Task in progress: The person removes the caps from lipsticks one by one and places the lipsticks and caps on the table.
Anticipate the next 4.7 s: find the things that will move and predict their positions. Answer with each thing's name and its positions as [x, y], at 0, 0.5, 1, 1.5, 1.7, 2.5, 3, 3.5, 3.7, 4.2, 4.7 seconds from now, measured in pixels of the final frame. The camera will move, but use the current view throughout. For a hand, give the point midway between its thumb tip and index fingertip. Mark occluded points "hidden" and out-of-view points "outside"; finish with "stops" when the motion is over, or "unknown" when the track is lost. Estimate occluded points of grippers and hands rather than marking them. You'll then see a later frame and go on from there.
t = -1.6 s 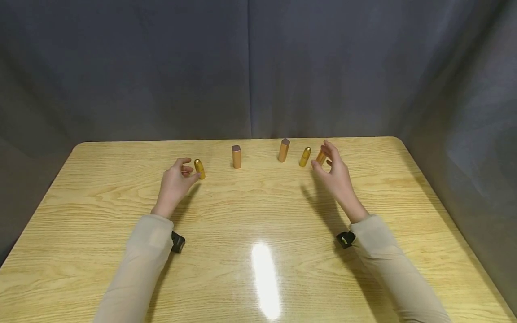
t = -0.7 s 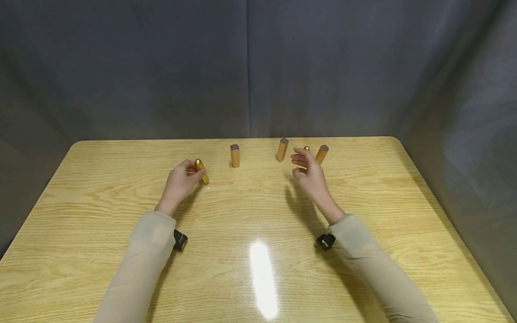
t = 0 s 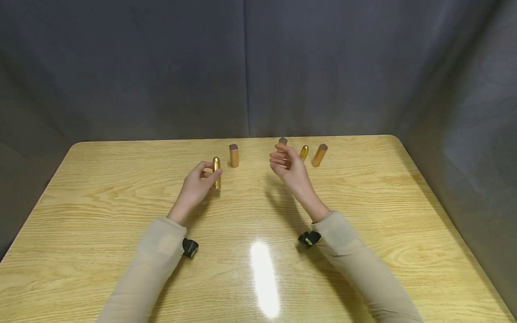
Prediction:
gold lipstick: [217, 178] [230, 180] [240, 179] [245, 181] [246, 183] [246, 186] [245, 185] [228, 180] [217, 177] [200, 174] [191, 174]
gold bullet-shaped lipstick cap: [217, 163] [234, 166] [246, 168] [250, 169] [250, 169] [253, 171] [254, 167] [270, 161] [280, 161] [304, 164] [324, 163]
left hand: [223, 168] [237, 172] [244, 176] [249, 179] [250, 180] [252, 180] [250, 177] [234, 173] [224, 171] [206, 169] [197, 169]
right hand: [274, 155] [259, 157] [249, 167] [250, 169] [250, 170] [253, 170] [257, 164] [273, 157] [283, 157] [302, 162] [321, 161]

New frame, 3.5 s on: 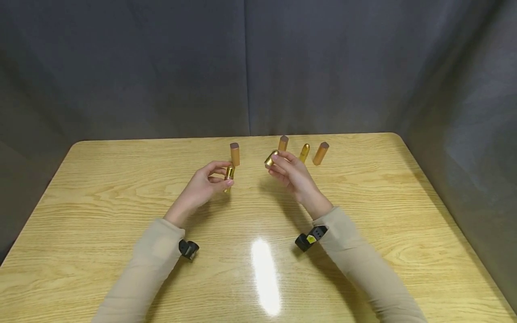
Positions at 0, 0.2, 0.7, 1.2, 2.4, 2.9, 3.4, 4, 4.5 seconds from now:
gold lipstick: [229, 179] [218, 175] [201, 173] [191, 173] [185, 176] stops
gold bullet-shaped lipstick cap: [271, 160] [281, 159] [305, 162] [325, 161] [347, 163] [348, 168] stops
left hand: [234, 172] [224, 170] [207, 167] [197, 168] [192, 172] [192, 173] [190, 173] [187, 169] [182, 147]
right hand: [274, 155] [284, 156] [303, 160] [322, 160] [344, 162] [343, 167] [344, 168] [354, 164] [361, 146]

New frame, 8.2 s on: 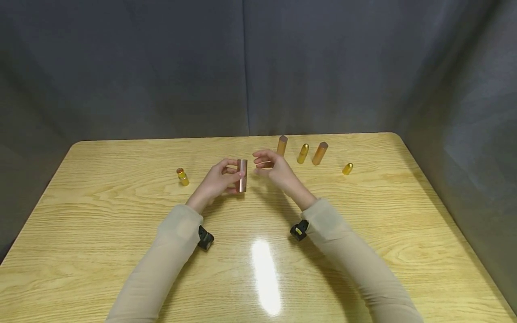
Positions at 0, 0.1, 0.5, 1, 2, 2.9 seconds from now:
rose-gold lipstick: [242, 182] [243, 183] [245, 186] [247, 184] [245, 182] [235, 175]
rose-gold lipstick cap: [242, 166] [244, 167] [249, 169] [252, 168] [252, 166] [272, 153]
right hand: [256, 162] [254, 163] [250, 168] [254, 167] [256, 162] [276, 150]

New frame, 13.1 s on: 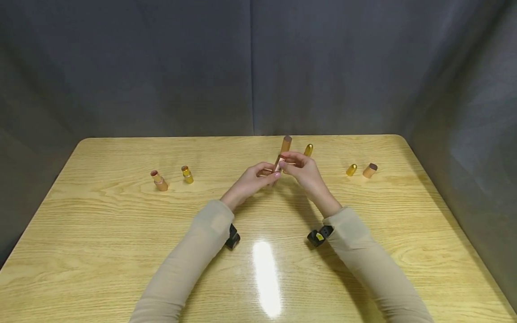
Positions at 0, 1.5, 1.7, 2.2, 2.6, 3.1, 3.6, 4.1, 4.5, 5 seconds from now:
rose-gold lipstick: [274, 176] [271, 178] [269, 179] [267, 178] [257, 173] [244, 169] [235, 167] [230, 168] stops
rose-gold lipstick cap: [280, 163] [279, 163] [279, 162] [288, 155] [294, 154] [304, 152] [319, 150] [340, 146] [356, 148] [375, 151]
left hand: [279, 171] [276, 169] [275, 169] [273, 170] [262, 166] [250, 163] [241, 161] [235, 162] stops
right hand: [281, 159] [279, 160] [280, 159] [290, 154] [296, 151] [305, 149] [316, 148] [336, 145] [351, 145] [369, 148]

